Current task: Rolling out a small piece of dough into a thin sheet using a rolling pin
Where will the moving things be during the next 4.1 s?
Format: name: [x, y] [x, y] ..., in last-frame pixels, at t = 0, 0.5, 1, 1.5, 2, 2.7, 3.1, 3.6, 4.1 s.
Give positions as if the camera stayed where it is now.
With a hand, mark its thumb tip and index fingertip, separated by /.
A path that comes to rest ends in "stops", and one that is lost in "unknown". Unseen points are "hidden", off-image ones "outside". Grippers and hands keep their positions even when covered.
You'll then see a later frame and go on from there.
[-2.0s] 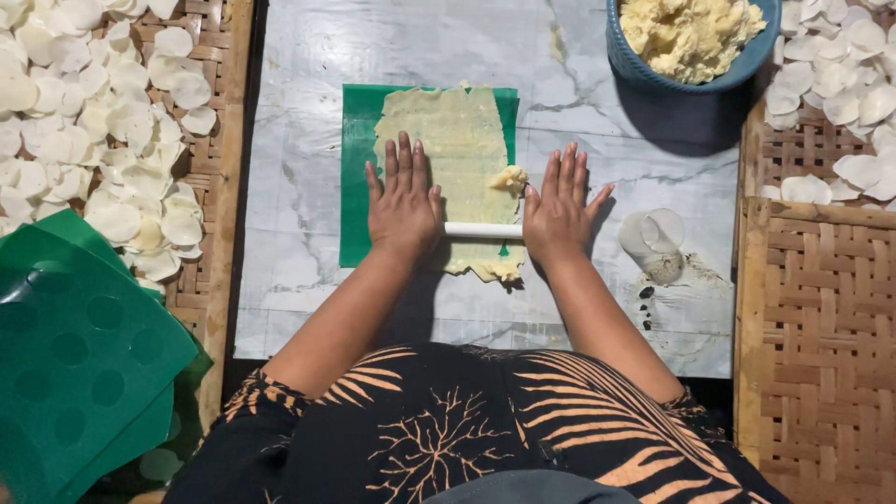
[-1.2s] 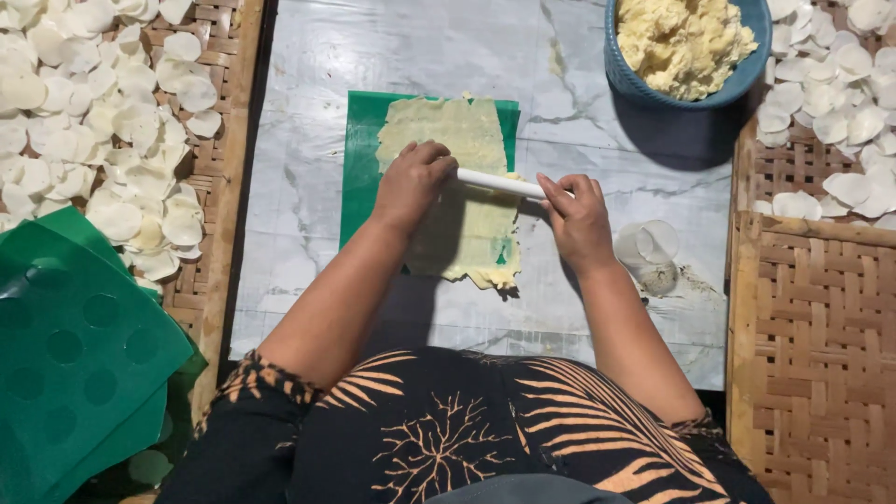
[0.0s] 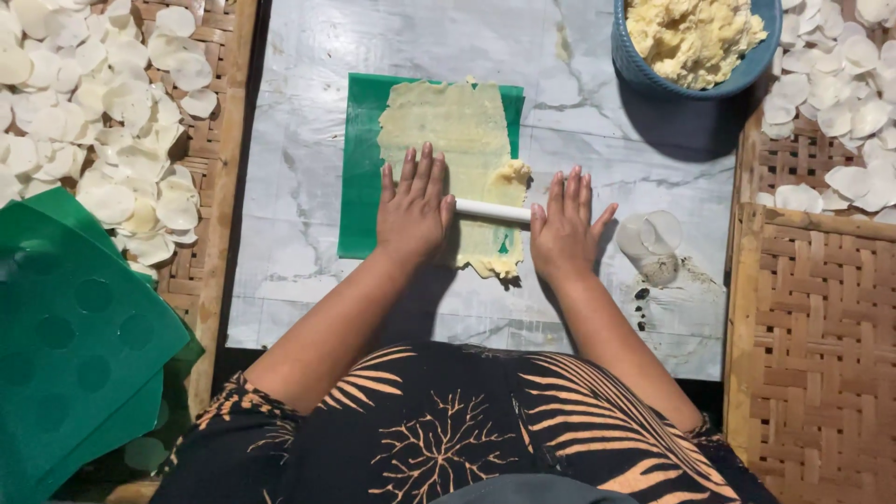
white rolling pin: [490, 211] [488, 222] [481, 245] [483, 241] [485, 225] [490, 175] [488, 176] [485, 180] [491, 145]
left hand: [454, 199]/[441, 158] [448, 170]/[433, 127] [437, 226]/[426, 180] [439, 217]/[422, 174] [449, 189]/[424, 149] [456, 128]/[435, 85] [453, 130]/[436, 82] [447, 178]/[429, 137] [461, 84]/[443, 44]
right hand: [535, 206]/[558, 176] [539, 179]/[559, 146] [530, 232]/[545, 195] [530, 223]/[544, 185] [524, 189]/[547, 155] [537, 133]/[560, 106] [537, 144]/[564, 110] [529, 187]/[563, 155] [531, 100]/[558, 71]

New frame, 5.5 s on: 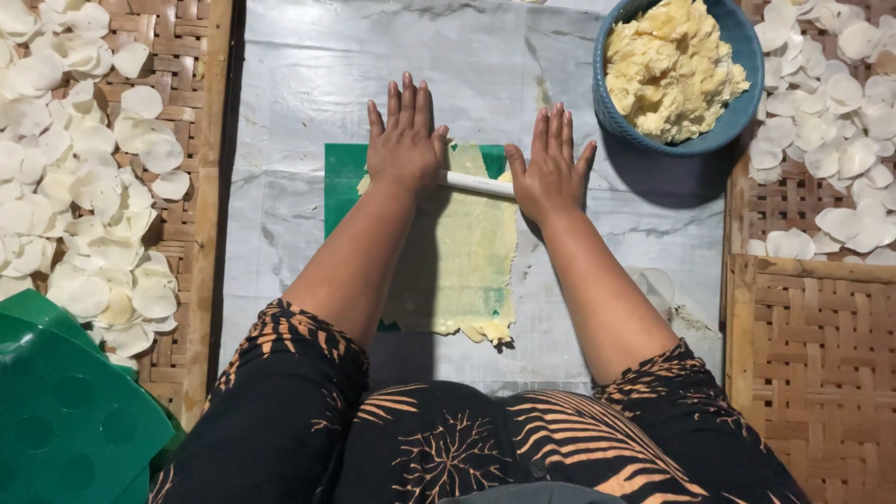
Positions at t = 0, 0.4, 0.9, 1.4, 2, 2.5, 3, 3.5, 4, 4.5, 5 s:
white rolling pin: [476, 185] [471, 207] [471, 201] [469, 208] [467, 238] [489, 172] [484, 192] [484, 186] [488, 161] [485, 201] [476, 191]
left hand: [443, 128]/[422, 84] [443, 175]/[417, 130] [441, 177]/[419, 135] [440, 191]/[420, 146] [456, 297]/[436, 246] [452, 181]/[443, 144] [452, 207]/[439, 161] [460, 202]/[435, 156] [468, 148]/[448, 96] [452, 188]/[441, 195] [467, 182]/[441, 138]
right hand: [510, 144]/[545, 111] [498, 197]/[540, 154] [498, 184]/[539, 149] [498, 204]/[538, 162] [517, 258]/[520, 241] [540, 191]/[538, 167] [534, 221]/[533, 182] [509, 211]/[533, 168] [524, 153]/[539, 123] [537, 216]/[524, 195] [516, 179]/[540, 144]

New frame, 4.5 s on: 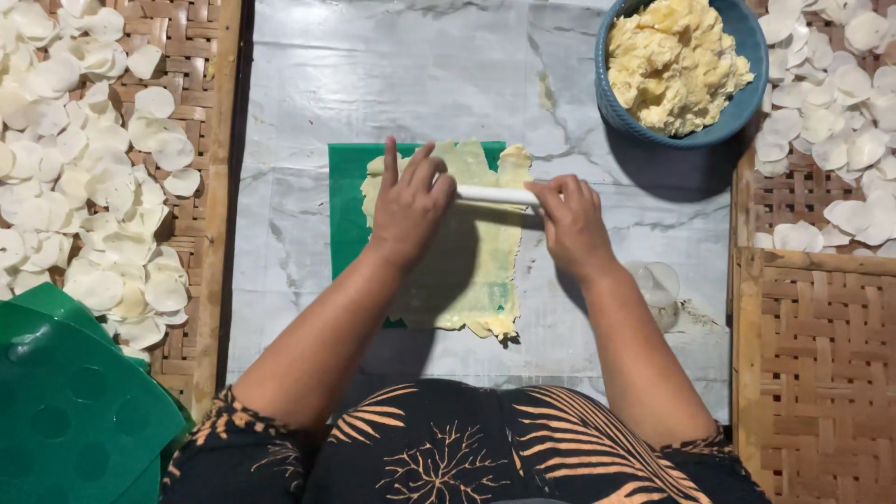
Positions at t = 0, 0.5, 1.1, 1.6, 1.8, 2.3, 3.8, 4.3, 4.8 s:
white rolling pin: [489, 195] [480, 185] [484, 156] [476, 168] [475, 175] [475, 181] [475, 171] [473, 137] [469, 140]
left hand: [455, 182]/[445, 188] [470, 176]/[445, 133] [476, 110]/[451, 60] [467, 167]/[469, 163] [465, 171]/[468, 161] [456, 177]/[458, 170] [456, 160]/[439, 115] [462, 112]/[440, 77] [405, 116]/[425, 116]
right hand: [541, 209]/[527, 188] [519, 173]/[543, 138] [527, 108]/[541, 76] [530, 144]/[536, 134] [551, 118]/[561, 114] [512, 165]/[525, 161] [502, 170]/[528, 134] [509, 135]/[527, 120] [526, 121]/[541, 146]

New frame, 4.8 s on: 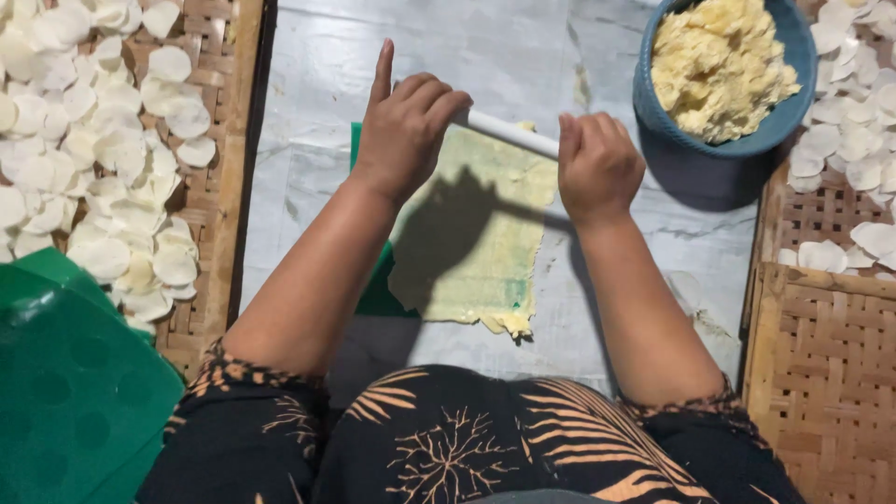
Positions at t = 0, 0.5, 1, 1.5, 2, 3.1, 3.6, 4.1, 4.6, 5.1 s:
white rolling pin: [504, 132] [485, 242] [471, 298] [469, 307] [447, 294] [450, 237] [452, 200] [453, 150] [450, 154] [475, 139]
left hand: [441, 101]/[462, 102] [447, 180]/[428, 130] [421, 292]/[403, 248] [417, 308]/[399, 265] [377, 294]/[385, 281] [417, 207]/[395, 164] [415, 193]/[393, 149] [414, 85]/[393, 36] [413, 93]/[386, 43] [445, 137]/[435, 108]
right hand: [567, 117]/[578, 144] [544, 201]/[574, 167] [524, 310]/[543, 271] [520, 322]/[541, 282] [522, 305]/[507, 284] [489, 219]/[522, 175] [481, 213]/[512, 171] [493, 112]/[517, 66] [477, 129]/[526, 75] [540, 90]/[550, 88]

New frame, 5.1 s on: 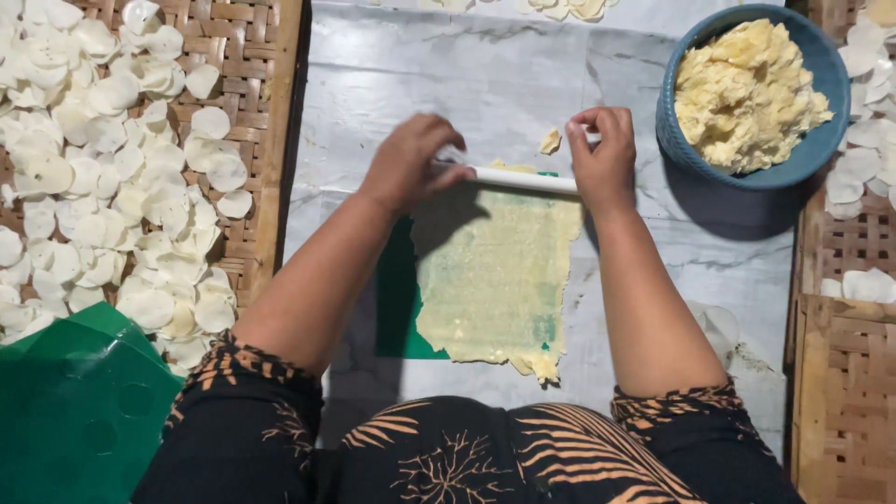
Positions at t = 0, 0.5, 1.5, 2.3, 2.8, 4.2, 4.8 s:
white rolling pin: [501, 178] [469, 117] [377, 148] [412, 114] [392, 249] [412, 257] [414, 270]
thin yellow dough sheet: [494, 269] [494, 269] [494, 254] [520, 225] stops
green plastic mat: [468, 266] [468, 266] [470, 251] [495, 220] [497, 232] stops
small lump of dough: [550, 141] [607, 127] [574, 198] [637, 189] [431, 304] [434, 296] [398, 308]
left hand: [470, 177]/[461, 149] [465, 129]/[453, 113] [400, 177]/[381, 175] [430, 152]/[409, 138] [405, 259]/[394, 244] [420, 271]/[412, 261] [413, 281]/[413, 258]
right hand: [564, 125]/[575, 124] [601, 131]/[612, 133] [565, 192]/[573, 188] [636, 184]/[650, 169] [446, 286]/[445, 279] [450, 277]/[461, 270] [459, 271]/[449, 261]

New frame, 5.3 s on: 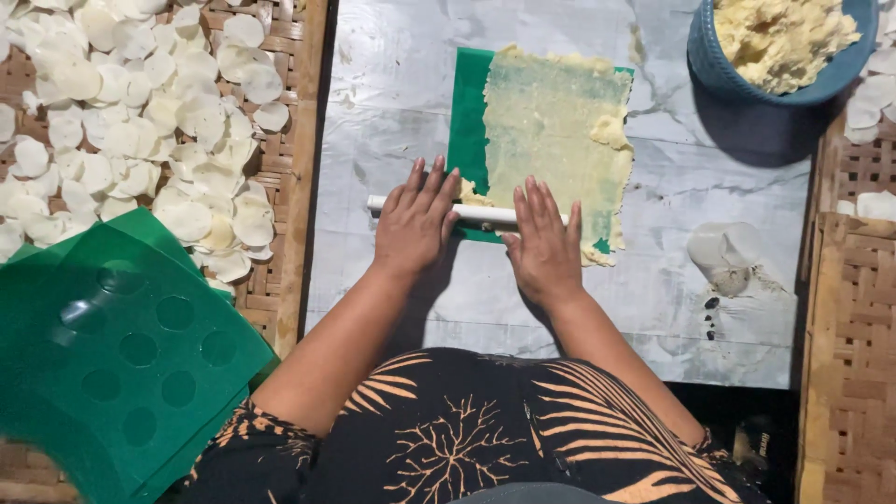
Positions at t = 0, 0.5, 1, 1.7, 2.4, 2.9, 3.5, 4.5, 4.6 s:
white rolling pin: [470, 213] [468, 219] [468, 228] [467, 217] [467, 196] [459, 227] [466, 192] [460, 201] [467, 186]
left hand: [458, 212]/[458, 172] [452, 225]/[445, 183] [453, 246]/[446, 203] [442, 220]/[432, 178] [439, 171]/[420, 127] [426, 226]/[436, 217] [436, 183]/[440, 176] [439, 208]/[428, 167] [447, 172]/[434, 139]
right hand: [504, 233]/[516, 189] [495, 252]/[520, 201] [495, 265]/[523, 215] [497, 232]/[525, 188] [502, 182]/[532, 140] [468, 183]/[462, 150] [501, 163]/[508, 145] [499, 187]/[519, 146] [502, 156]/[524, 112]

